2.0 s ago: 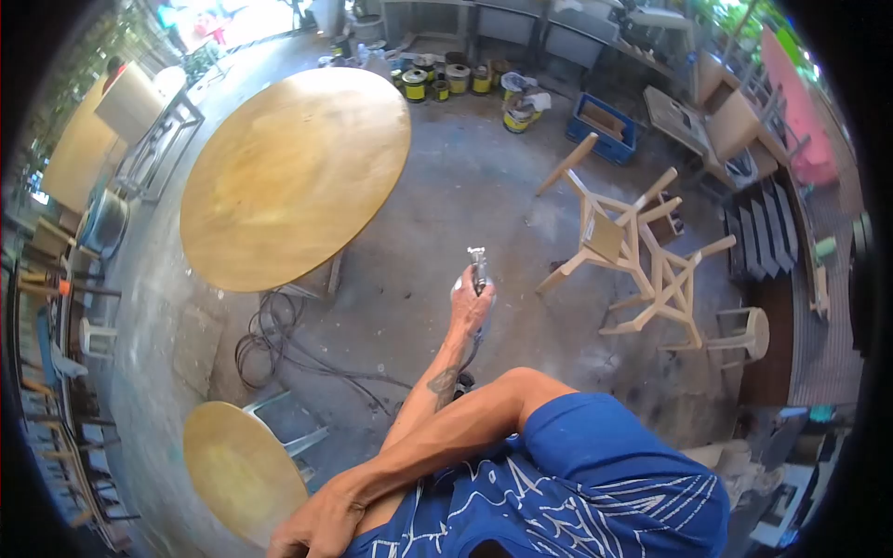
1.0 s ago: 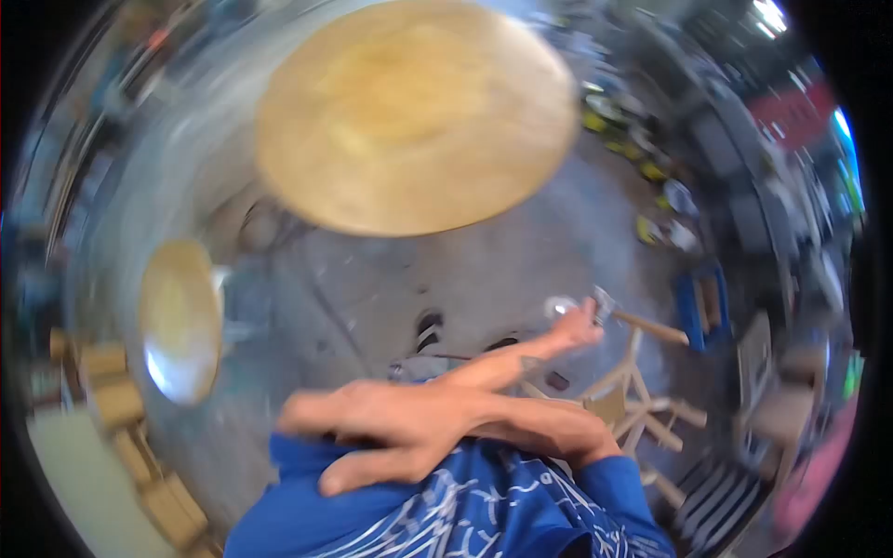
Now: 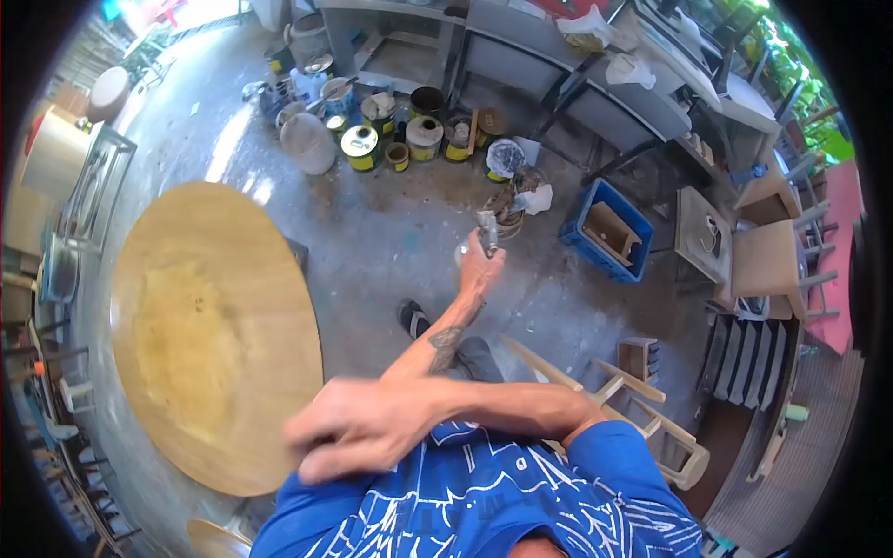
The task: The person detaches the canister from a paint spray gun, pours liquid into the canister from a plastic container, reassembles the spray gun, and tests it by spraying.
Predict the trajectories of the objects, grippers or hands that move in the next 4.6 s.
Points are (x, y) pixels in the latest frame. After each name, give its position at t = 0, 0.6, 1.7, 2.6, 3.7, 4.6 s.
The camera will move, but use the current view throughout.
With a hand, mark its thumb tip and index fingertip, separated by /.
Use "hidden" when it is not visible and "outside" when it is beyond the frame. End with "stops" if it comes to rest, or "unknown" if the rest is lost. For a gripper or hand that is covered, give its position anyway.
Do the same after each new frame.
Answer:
metal spray gun: (488, 232) (466, 103) (450, 102) (418, 132) (445, 153) (438, 157)
gray spray gun canister: (466, 255) (446, 109) (425, 151) (397, 169) (405, 174) (407, 173)
dark air hose: hidden hidden (407, 120) (358, 212) (411, 185) (406, 191)
left hand: (500, 250)/(478, 231) (485, 107)/(460, 96) (399, 144)/(420, 142) (375, 169)/(387, 165) (389, 170)/(401, 166) (387, 168)/(398, 166)
right hand: (316, 476)/(325, 459) (455, 122)/(448, 106) (428, 119)/(416, 100) (423, 132)/(416, 120) (448, 155)/(450, 144) (440, 157)/(443, 145)

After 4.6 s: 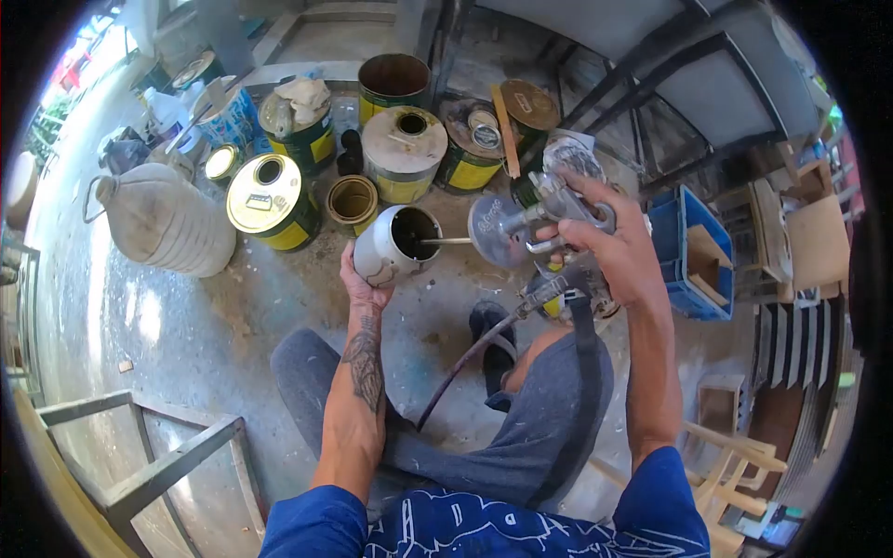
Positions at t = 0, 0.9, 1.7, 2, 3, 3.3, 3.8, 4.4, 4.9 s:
metal spray gun: (551, 220) (532, 256) (487, 261) stops
gray spray gun canister: (396, 246) (332, 254) (341, 141) (354, 115) (360, 112) (357, 112) (369, 105) (378, 101) (405, 96)
dark air hose: (460, 363) (430, 331) (411, 338) stops
left hand: (348, 242)/(371, 231) (306, 265)/(322, 243) (292, 150)/(313, 131) (305, 122)/(320, 109) (321, 108)/(323, 99) (315, 107)/(313, 96) (335, 93)/(332, 79) (344, 86)/(340, 71) (391, 75)/(379, 56)
right hand: (568, 226)/(553, 175) (539, 262)/(531, 237) (494, 261)/(486, 249) (496, 260)/(490, 249) stops

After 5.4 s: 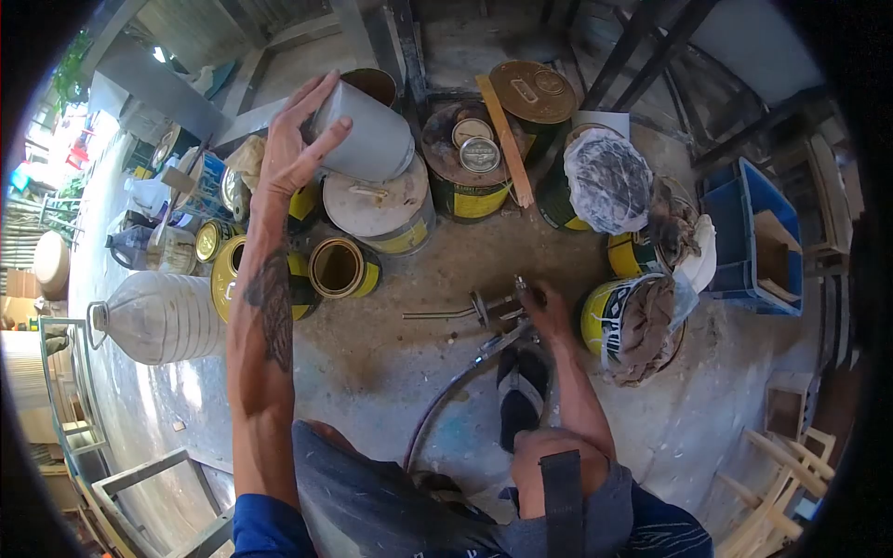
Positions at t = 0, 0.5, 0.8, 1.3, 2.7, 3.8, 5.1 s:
gray spray gun canister: (360, 133) (283, 194) (277, 248) (284, 248) (253, 300) (246, 299) (358, 513)
small round can cap: (472, 133) (472, 133) (472, 133) (456, 121) (364, 183) (374, 160) (387, 173)
dark air hose: (438, 400) (432, 402) (432, 402) (432, 402) (432, 402) (432, 402) (462, 391)
left hand: (351, 122)/(330, 74) (242, 234)/(261, 192) (245, 279)/(274, 230) (240, 282)/(262, 243) (221, 332)/(246, 287) (214, 337)/(236, 289) (302, 482)/(319, 446)
right hand: (522, 295)/(527, 285) (489, 146)/(493, 137) (500, 151)/(501, 134) (447, 137)/(462, 116) (359, 206)/(366, 193) (370, 176)/(378, 163) (519, 311)/(522, 296)

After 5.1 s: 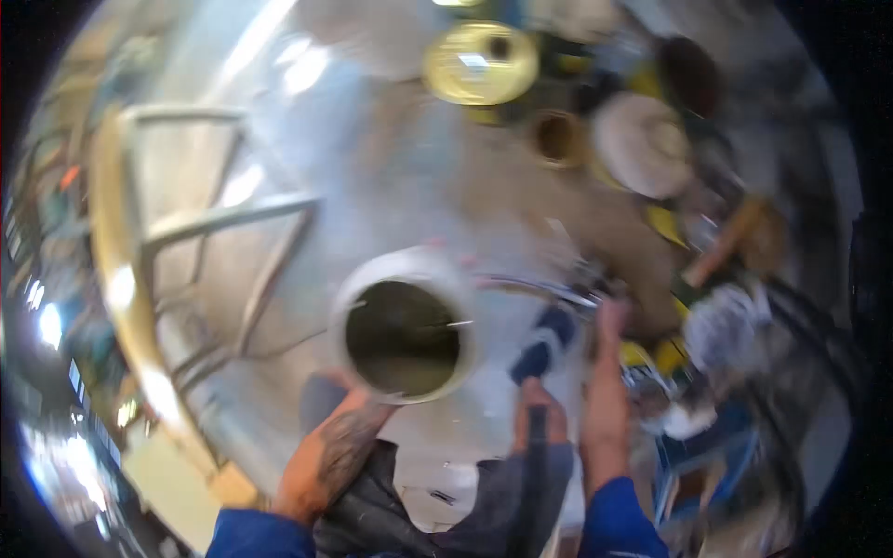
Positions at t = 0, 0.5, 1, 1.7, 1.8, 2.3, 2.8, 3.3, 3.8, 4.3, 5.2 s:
metal spray gun: (589, 283) (592, 301) (350, 517) (220, 531) (211, 525) (175, 479) (126, 425) (96, 366) (79, 354) (60, 344) (29, 301)
gray spray gun canister: (403, 326) (387, 442) outside outside outside outside (166, 514) (127, 464) (106, 432) (85, 373) (58, 296)
dark air hose: (509, 283) (383, 303) (339, 522) (258, 549) (254, 548) (227, 514) (167, 443) (131, 386) (109, 373) (79, 360) (39, 314)
left hand: (384, 267)/(423, 250) (317, 397)/(363, 367) outside outside outside outside (171, 525)/(165, 510) (129, 472)/(125, 458) (109, 441)/(105, 432) (85, 382)/(85, 371) (54, 302)/(57, 293)
right hand: (602, 297)/(611, 289) (609, 315)/(629, 297) (372, 513)/(363, 501) (223, 537)/(218, 527) (212, 531)/(209, 521) (172, 481)/(171, 474) (125, 425)/(126, 420) (97, 367)/(96, 360) (82, 356)/(80, 349) (62, 343)/(61, 340) (29, 305)/(29, 301)

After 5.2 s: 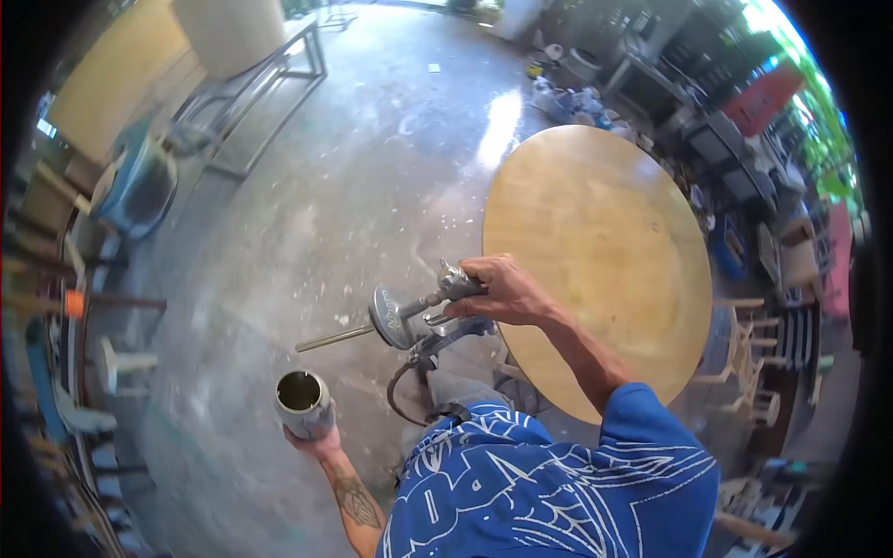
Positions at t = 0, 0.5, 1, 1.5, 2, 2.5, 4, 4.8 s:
metal spray gun: (433, 304) (455, 370) (455, 434) (467, 444) (482, 356) (526, 269) (536, 270) (536, 270)
gray spray gun canister: (304, 403) (292, 409) (273, 353) (307, 348) (397, 291) (472, 262) (494, 261) (542, 263)
off-white plastic pitcher: hidden (585, 252) (585, 252) (585, 252) (585, 252) (585, 252) (587, 261) (576, 311)
dark air hose: (392, 393) (373, 376) (372, 356) (396, 349) (427, 303) (459, 278) (463, 288) (463, 288)
left hand: (284, 424)/(289, 400) (276, 421)/(282, 401) (246, 358)/(260, 338) (278, 347)/(305, 333) (381, 270)/(407, 270) (483, 250)/(492, 251) (494, 241)/(508, 244) (537, 239)/(549, 246)
right hand: (451, 311)/(462, 290) (469, 357)/(475, 351) (466, 419)/(468, 414) (469, 423)/(470, 416) (486, 350)/(487, 350) (523, 273)/(526, 276) (575, 281)/(574, 280) (582, 348)/(581, 347)

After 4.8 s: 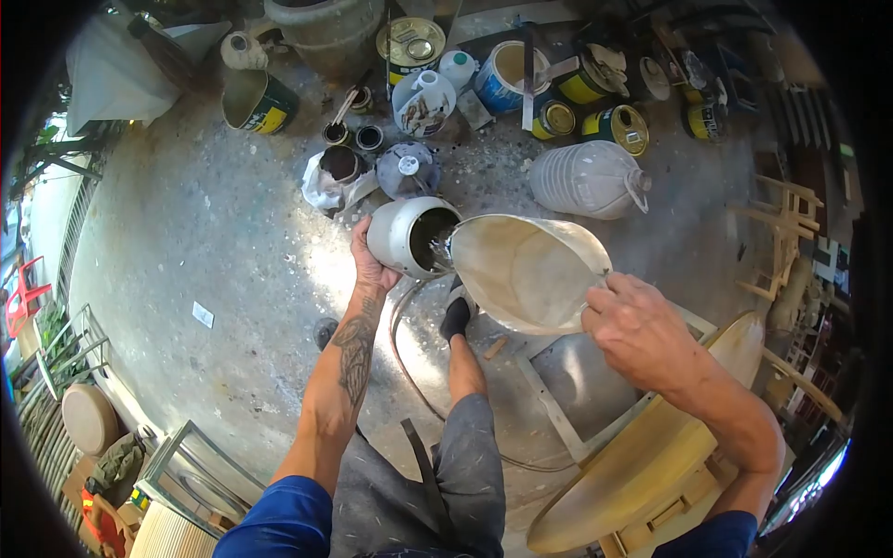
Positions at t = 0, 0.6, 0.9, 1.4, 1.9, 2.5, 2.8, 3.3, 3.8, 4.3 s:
metal spray gun: (439, 243) (439, 243) (439, 243) (439, 243) (439, 243) (442, 258) (441, 272) (465, 485) outside outside
gray spray gun canister: (413, 237) (433, 235) (427, 228) (386, 283) hidden hidden hidden (255, 349) (323, 461) (319, 529)
off-white plastic pitcher: (530, 273) (545, 272) (536, 260) (497, 186) (469, 175) stops
dark air hose: (395, 342) (395, 342) (395, 342) (395, 342) (395, 342) (411, 312) (406, 320) (473, 517) outside outside
left hand: (365, 215)/(399, 203) (388, 206)/(423, 197) (385, 204)/(419, 198) (350, 254)/(385, 243) unknown
right hand: (608, 331)/(606, 329) (613, 329)/(614, 325) (601, 316)/(602, 313) (508, 231)/(506, 230) (463, 222)/(467, 204) (452, 262)/(461, 247) (451, 276)/(460, 265) (495, 486)/(536, 468) outside outside

